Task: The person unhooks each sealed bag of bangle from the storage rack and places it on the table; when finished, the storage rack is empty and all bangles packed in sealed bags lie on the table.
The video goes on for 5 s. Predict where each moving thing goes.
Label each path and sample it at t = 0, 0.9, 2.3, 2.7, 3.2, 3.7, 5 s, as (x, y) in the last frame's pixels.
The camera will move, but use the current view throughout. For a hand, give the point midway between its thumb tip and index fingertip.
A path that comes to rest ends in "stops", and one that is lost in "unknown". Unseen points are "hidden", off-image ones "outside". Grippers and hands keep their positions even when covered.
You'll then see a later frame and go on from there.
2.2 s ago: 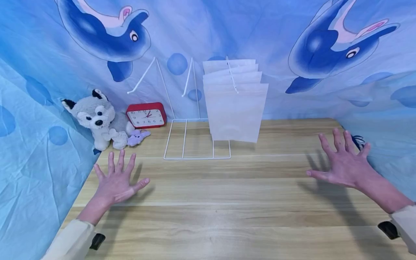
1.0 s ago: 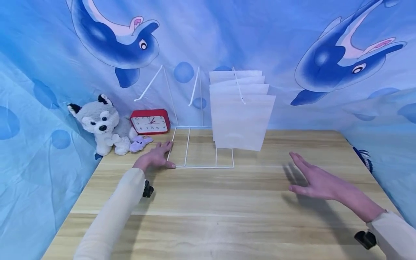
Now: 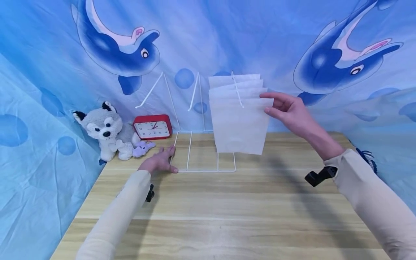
sealed bag with white bangle: (241, 126) (240, 129) (287, 144) (324, 147) (362, 153) hidden (339, 148)
right hand: (260, 101) (248, 101) (298, 115) (338, 120) (382, 124) unknown

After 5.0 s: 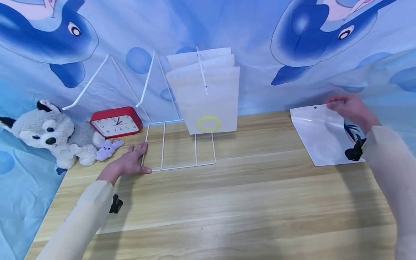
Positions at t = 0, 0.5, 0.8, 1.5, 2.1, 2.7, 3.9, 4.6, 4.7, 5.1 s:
sealed bag with yellow bangle: (206, 101) (206, 101) (206, 101) (206, 101) (206, 101) (208, 101) (207, 104) (209, 110) (210, 112) (212, 118)
right hand: (325, 102) (322, 107) (323, 108) (308, 104) (248, 82) (231, 72) (210, 72) (212, 77) (213, 79) (215, 84)

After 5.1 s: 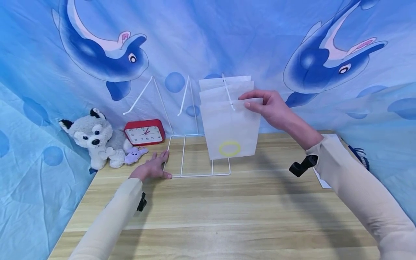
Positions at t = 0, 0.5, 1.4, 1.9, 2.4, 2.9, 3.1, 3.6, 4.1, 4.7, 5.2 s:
sealed bag with yellow bangle: (231, 130) (232, 134) (238, 138) (258, 138) (279, 147) (298, 157) (301, 159) (294, 153) (287, 154) stops
right hand: (239, 101) (240, 104) (247, 105) (268, 107) (294, 119) (315, 132) (317, 130) (304, 122) (293, 121) (289, 125) (288, 128)

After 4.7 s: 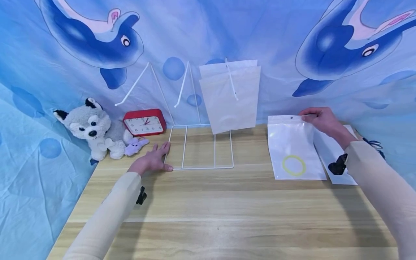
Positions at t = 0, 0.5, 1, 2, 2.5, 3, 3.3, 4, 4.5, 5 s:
sealed bag with yellow bangle: (294, 147) (295, 148) (295, 148) (294, 163) stops
sealed bag with pale grey bangle: (231, 100) (231, 100) (231, 100) (231, 100) (231, 100) (232, 100) (232, 100) (233, 102) (231, 102) (233, 109)
right hand: (300, 116) (298, 120) (294, 123) (282, 120) (266, 85) (255, 73) (252, 71) (242, 69) (239, 71) (241, 77)

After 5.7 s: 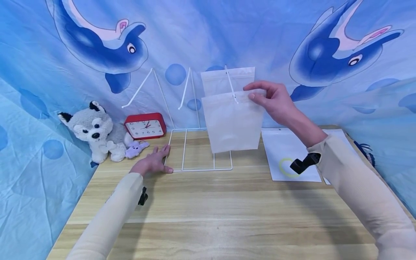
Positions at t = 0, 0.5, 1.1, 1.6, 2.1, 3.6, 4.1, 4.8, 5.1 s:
sealed bag with pale grey bangle: (234, 122) (238, 129) (242, 138) (249, 157) (252, 188) (251, 207) (252, 212) stops
right hand: (244, 91) (247, 95) (255, 103) (264, 128) (268, 160) (249, 168) (247, 171) stops

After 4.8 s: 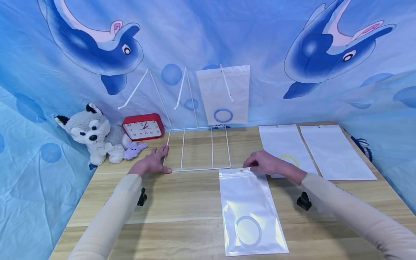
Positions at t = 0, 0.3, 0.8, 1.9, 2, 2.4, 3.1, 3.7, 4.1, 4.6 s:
sealed bag with blue bangle: (224, 95) (224, 95) (224, 95) (222, 96) (223, 96) (222, 97) (223, 97) (226, 106) (228, 112) (232, 123)
right hand: (245, 170) (244, 169) (250, 116) (240, 67) (238, 67) (233, 66) (233, 68) (235, 75) (238, 81) (243, 90)

